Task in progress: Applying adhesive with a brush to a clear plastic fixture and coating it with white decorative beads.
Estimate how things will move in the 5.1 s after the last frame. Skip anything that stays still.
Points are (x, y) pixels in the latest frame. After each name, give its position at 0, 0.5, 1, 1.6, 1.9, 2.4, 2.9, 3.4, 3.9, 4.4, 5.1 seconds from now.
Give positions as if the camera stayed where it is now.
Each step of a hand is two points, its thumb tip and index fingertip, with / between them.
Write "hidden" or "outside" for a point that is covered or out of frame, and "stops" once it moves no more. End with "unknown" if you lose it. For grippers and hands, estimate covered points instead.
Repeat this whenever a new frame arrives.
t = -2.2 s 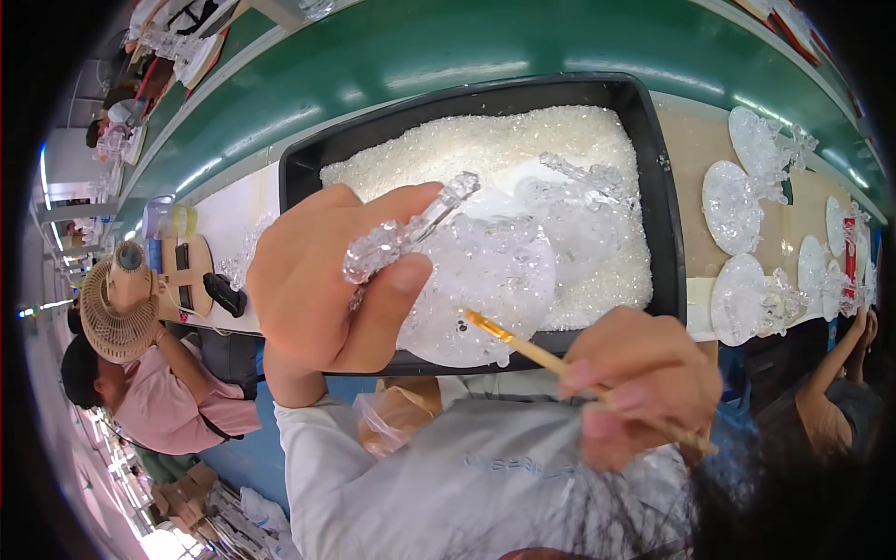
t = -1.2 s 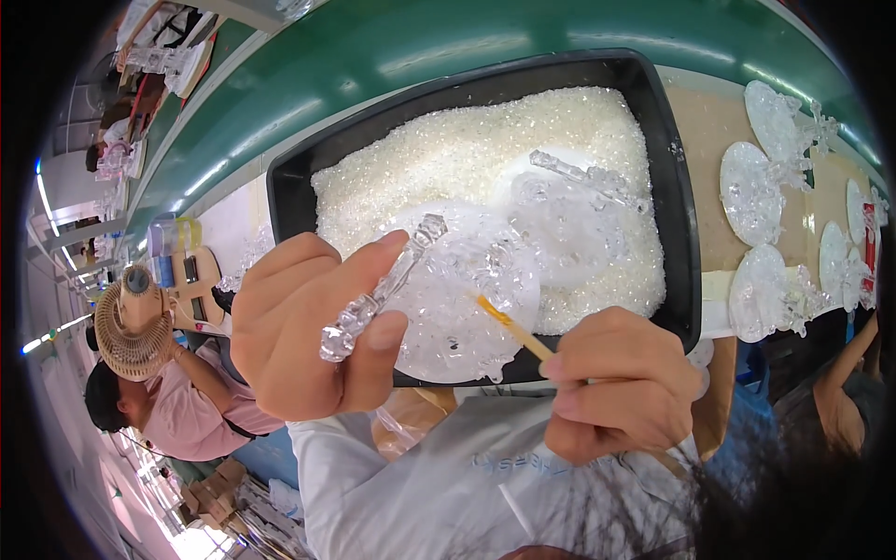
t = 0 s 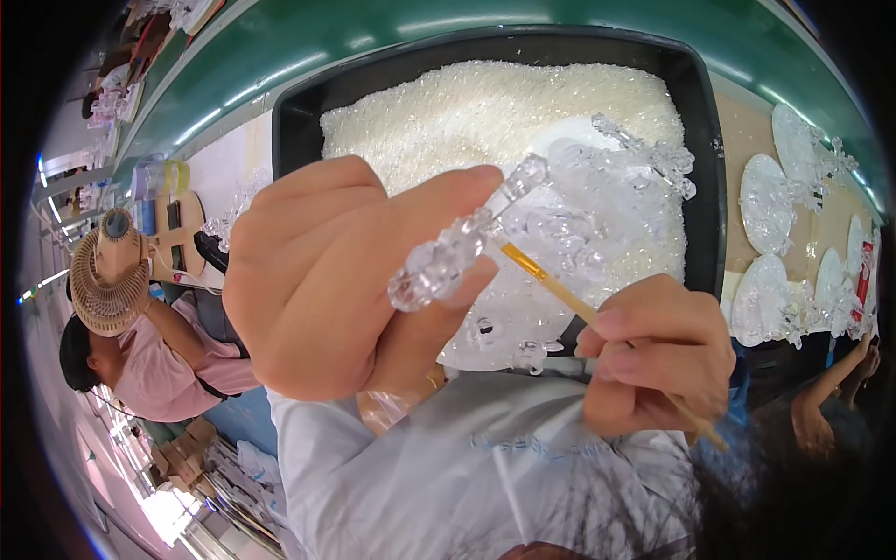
small wooden-handled brush: (605, 330) (613, 323) (630, 329) (622, 369) (619, 365) (642, 368) (625, 369) (614, 379) (624, 385) (624, 376) (625, 377)
clear plastic ornament on round base: (487, 259) (490, 248) (472, 243) (471, 249) (479, 250) (480, 253) (486, 245) (486, 244) (491, 232) (469, 233) (511, 245)
left hand: (436, 252)/(436, 194) (447, 220)/(457, 156) (449, 191)/(442, 135) (447, 211)/(438, 135) (437, 240)/(426, 161) (440, 277)/(423, 188) (426, 280)/(420, 203) (422, 285)/(386, 228) (352, 253)/(344, 180) (267, 272)/(262, 182) (349, 306)/(316, 233)
right hand: (585, 345)/(611, 341) (608, 345)/(632, 342) (620, 359)/(654, 358) (611, 396)/(646, 404) (612, 391)/(637, 395) (632, 386)/(660, 393) (579, 402)/(624, 398) (573, 409)/(619, 401) (580, 435)/(635, 413) (596, 419)/(630, 401) (578, 428)/(638, 403)

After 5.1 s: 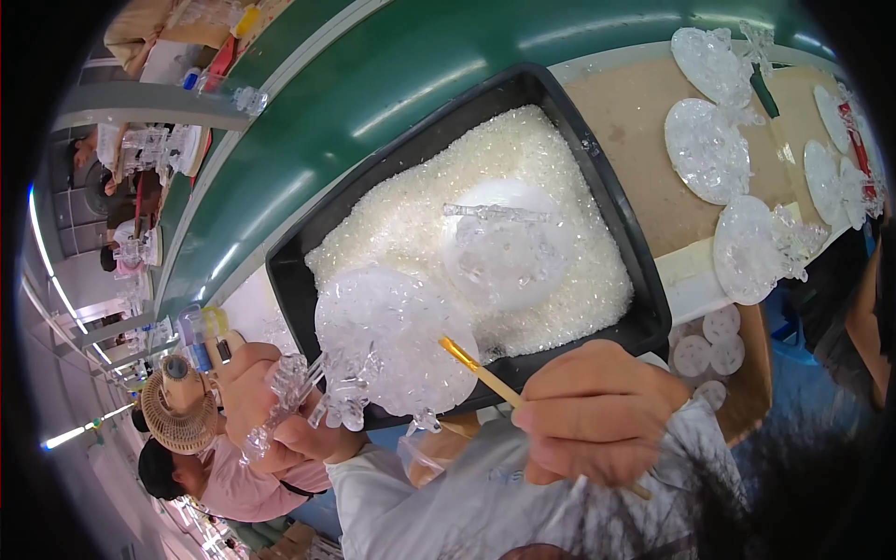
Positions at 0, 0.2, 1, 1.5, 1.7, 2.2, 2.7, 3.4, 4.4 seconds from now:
small wooden-handled brush: (532, 413) (539, 422) (545, 440) (635, 404) (684, 390) (554, 184) (578, 243) (559, 277) (551, 301)
clear plastic ornament on round base: (361, 357) (348, 377) (338, 380) (253, 251) (274, 116) (586, 12) stops
clear plastic ornament on round base: (507, 241) (507, 241) (507, 241) (507, 241) (507, 241) (507, 241) (507, 241) (491, 278) (429, 242)
left hand: (305, 407)/(292, 368) (293, 438)/(280, 385) (279, 436)/(260, 382) (188, 206)/(202, 182) (241, 88)/(239, 100) (392, 245)/(358, 200) (432, 336)/(406, 254) (440, 342)/(423, 288) (353, 305)/(358, 212)
right hand: (511, 461)/(528, 436) (520, 471)/(539, 451) (529, 484)/(552, 469) (631, 493)/(650, 447) (725, 410)/(709, 364) (502, 212)/(500, 191) (542, 286)/(482, 252) (540, 322)/(543, 301) (483, 256)/(482, 277)

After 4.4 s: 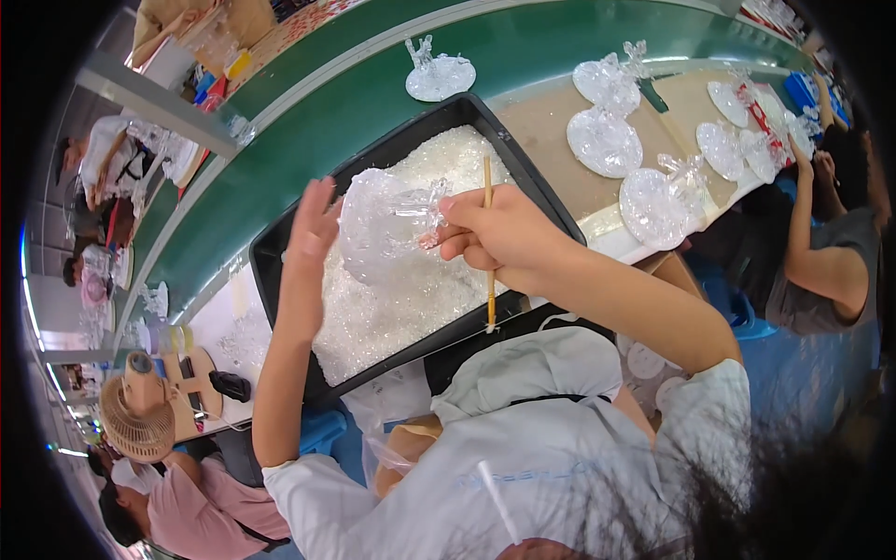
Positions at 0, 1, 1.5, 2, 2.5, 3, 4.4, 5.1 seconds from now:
small wooden-handled brush: (490, 241) (459, 204) (538, 178) (474, 252) (469, 262) (467, 288) (474, 299) (473, 286)
clear plastic ornament on round base: (395, 221) (375, 215) (366, 241) (382, 247) (383, 247) (379, 248) (342, 263) (336, 260)
left hand: (340, 241)/(344, 193) (326, 244)/(284, 165) (357, 195)/(327, 169) (339, 215)/(321, 190) (347, 213)/(318, 191) (362, 222)/(322, 195) (330, 243)/(268, 223) (324, 234)/(263, 237)
right hand: (438, 207)/(437, 228) (400, 188)/(417, 224) (532, 78)/(456, 119) (467, 266)/(464, 237) (462, 272)/(465, 255) (452, 296)/(446, 278) (476, 307)/(497, 300) (472, 307)/(486, 292)

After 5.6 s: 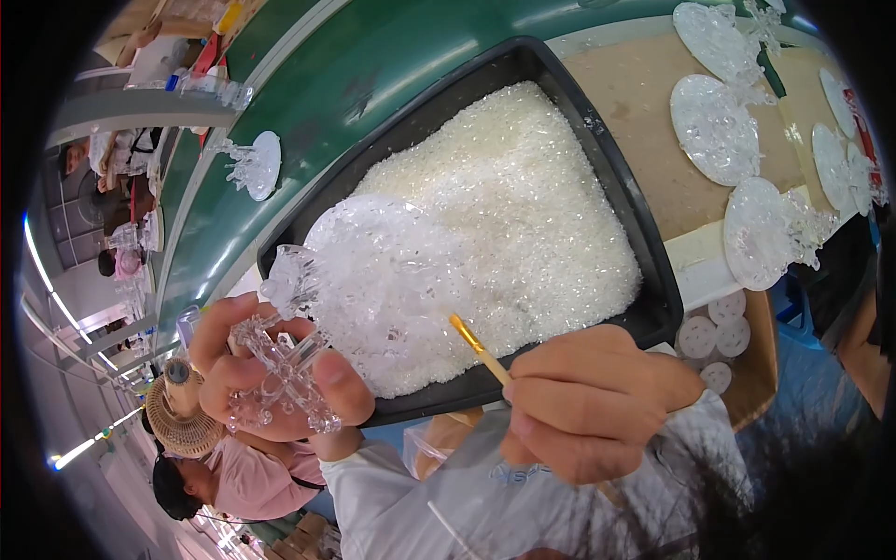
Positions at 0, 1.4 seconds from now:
small wooden-handled brush: (524, 398) (555, 381)
clear plastic ornament on round base: (353, 302) (359, 321)
left hand: (316, 348)/(242, 346) (344, 373)/(291, 391)
right hand: (513, 422)/(542, 419) (533, 409)/(552, 389)

